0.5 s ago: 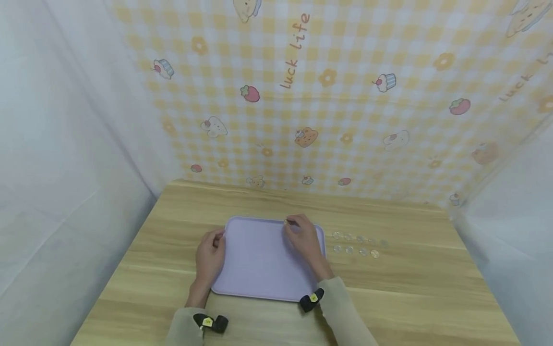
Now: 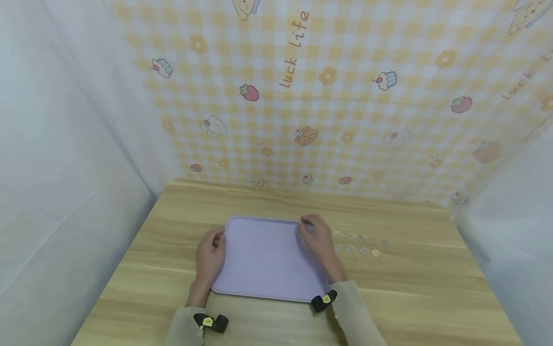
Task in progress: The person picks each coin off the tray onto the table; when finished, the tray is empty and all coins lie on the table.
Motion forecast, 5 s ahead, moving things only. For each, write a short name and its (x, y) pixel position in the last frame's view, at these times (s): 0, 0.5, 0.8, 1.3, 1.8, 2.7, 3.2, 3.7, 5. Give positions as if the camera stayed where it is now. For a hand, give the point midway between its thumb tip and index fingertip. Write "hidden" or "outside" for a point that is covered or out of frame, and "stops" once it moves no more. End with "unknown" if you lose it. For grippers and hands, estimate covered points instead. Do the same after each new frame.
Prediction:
small silver coin: (302, 222) (309, 224) (314, 225) (323, 228) (331, 233) (359, 239) (378, 244) (389, 249) (385, 254)
right hand: (297, 223) (306, 225) (312, 227) (320, 230) (329, 234) (360, 241) (379, 246) (390, 252) (385, 257)

